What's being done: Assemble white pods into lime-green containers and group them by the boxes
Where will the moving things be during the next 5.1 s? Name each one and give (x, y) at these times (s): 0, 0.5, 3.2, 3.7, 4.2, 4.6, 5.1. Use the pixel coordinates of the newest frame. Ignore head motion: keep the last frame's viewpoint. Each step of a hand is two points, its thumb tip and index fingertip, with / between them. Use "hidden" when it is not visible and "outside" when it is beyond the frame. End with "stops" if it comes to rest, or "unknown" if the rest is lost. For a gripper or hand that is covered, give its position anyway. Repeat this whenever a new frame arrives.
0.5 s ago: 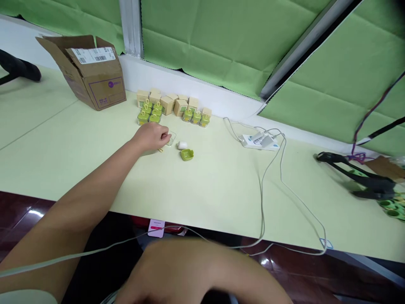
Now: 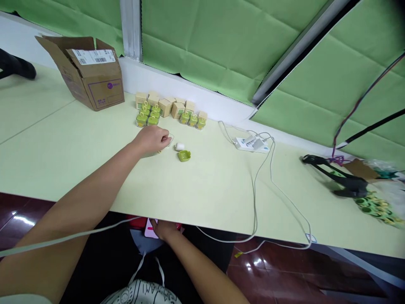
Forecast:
left hand: (168, 139)/(160, 144) (168, 140)/(159, 144) (167, 138)/(162, 143) (167, 137)/(161, 141) (168, 133)/(167, 132) (172, 140)/(171, 133) (168, 146)/(169, 130)

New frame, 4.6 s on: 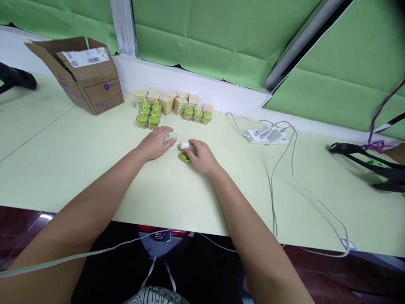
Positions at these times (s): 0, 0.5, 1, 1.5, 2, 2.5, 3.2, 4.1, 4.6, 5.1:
lime-green container lid: (184, 157) (186, 156) (187, 157) (187, 157) (186, 154) (185, 154) (182, 146) (193, 147) (195, 148) (195, 145)
small yellow loop handle: (162, 152) (162, 152) (162, 152) (162, 153) (184, 148) (184, 149) hidden hidden hidden hidden
left hand: (176, 140)/(174, 132) (172, 146)/(172, 128) (165, 143)/(161, 140) (164, 153)/(158, 152) (182, 148)/(179, 148) (180, 149)/(181, 152) (179, 146)/(180, 144) (190, 146)/(190, 147) (190, 147)/(192, 154) (189, 148)/(191, 155)
right hand: (186, 149)/(187, 142) (189, 150)/(188, 144) (189, 152)/(191, 153) (191, 152)/(193, 153) (188, 149)/(191, 150) (186, 148)/(190, 149) (179, 153)/(182, 141) (193, 153)/(186, 141) (195, 153)/(188, 142) (193, 152)/(188, 139)

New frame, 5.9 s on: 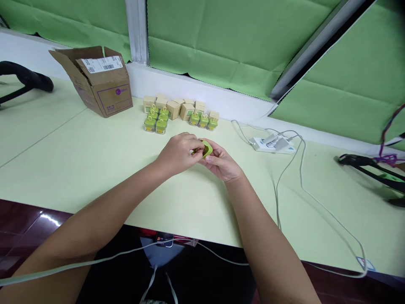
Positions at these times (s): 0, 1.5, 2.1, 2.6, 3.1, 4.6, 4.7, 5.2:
lime-green container lid: (206, 149) (202, 150) (200, 151) (197, 153) (196, 149) (197, 149) (198, 148) (194, 146)
left hand: (198, 149)/(200, 156) (203, 152)/(200, 151) (200, 153)/(194, 148) (202, 154)/(195, 148) (207, 152)/(195, 145) (199, 150)/(197, 146) (200, 150)/(198, 145) (187, 146)/(195, 143)
right hand: (204, 159)/(199, 141) (201, 157)/(196, 142) (201, 157)/(194, 144) (201, 156)/(192, 151) (202, 151)/(193, 145) (204, 150)/(194, 141) (205, 149)/(195, 141) (195, 154)/(194, 135)

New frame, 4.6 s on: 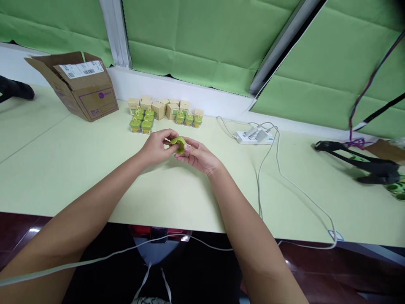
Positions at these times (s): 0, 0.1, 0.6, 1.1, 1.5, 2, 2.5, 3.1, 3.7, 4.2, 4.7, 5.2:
lime-green container lid: (179, 145) (179, 144) (176, 143) (175, 143) (176, 145) (178, 139) (177, 137) (174, 136) (173, 141) (176, 139) (176, 137) (175, 136)
small white pod: hidden hidden hidden hidden hidden hidden hidden (179, 149) (188, 134) (185, 138) stops
small yellow loop handle: hidden hidden (181, 137) (179, 136) (182, 137) (185, 136) (185, 137) hidden hidden (168, 143) (168, 139) (168, 138)
left hand: (181, 146)/(179, 143) (181, 147)/(180, 142) (170, 143)/(178, 140) (169, 140)/(175, 141) (172, 141)/(177, 144) (180, 148)/(180, 134) (177, 145)/(180, 130) (174, 143)/(176, 129) (172, 148)/(174, 137) (179, 147)/(178, 135) (181, 145)/(177, 134) (182, 143)/(177, 133)
right hand: (184, 145)/(176, 139) (184, 145)/(177, 138) (176, 150)/(177, 132) (173, 147)/(176, 135) (180, 136)/(179, 140) (185, 136)/(182, 139) (185, 137)/(182, 141) (174, 152)/(176, 143) (189, 135)/(190, 130) (183, 140)/(185, 134) (179, 142)/(182, 136) (179, 141)/(182, 134)

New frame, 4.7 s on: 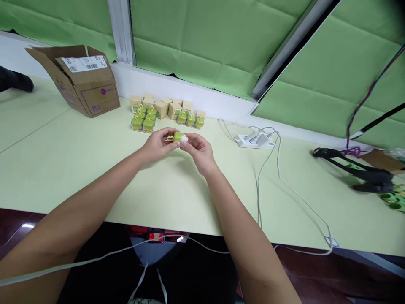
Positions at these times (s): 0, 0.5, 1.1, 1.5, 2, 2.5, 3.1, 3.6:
lime-green container lid: (178, 137) (177, 136) (178, 137) (177, 136) (174, 135) (175, 134) (166, 134) (169, 142)
clear plastic container base: hidden hidden hidden hidden hidden (163, 138) (164, 142) (168, 149)
left hand: (183, 145)/(179, 134) (184, 143)/(180, 133) (183, 142)/(180, 134) (182, 141)/(180, 134) (180, 138)/(179, 131) (181, 141)/(178, 129) (164, 139)/(172, 129) (167, 146)/(176, 137)
right hand: (181, 142)/(184, 136) (182, 141)/(184, 134) (180, 141)/(179, 133) (180, 141)/(183, 132) (192, 133)/(190, 134) (186, 136)/(183, 135) (183, 145)/(181, 140) (176, 150)/(177, 141)

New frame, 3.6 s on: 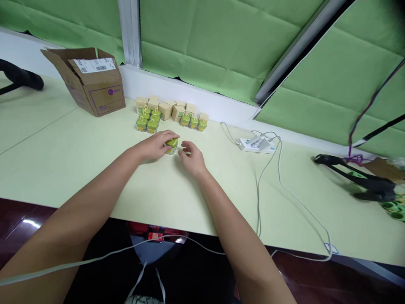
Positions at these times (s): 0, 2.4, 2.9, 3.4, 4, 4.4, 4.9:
lime-green container lid: (172, 143) (175, 152) (175, 151) (171, 153) (149, 133) stops
clear plastic container base: (171, 149) (174, 158) (174, 157) (162, 148) (149, 138) stops
left hand: (171, 146)/(180, 138) (180, 155)/(181, 150) (180, 155)/(181, 150) (179, 157)/(184, 155) (150, 132)/(154, 131) (151, 130)/(154, 126) (155, 134)/(154, 130)

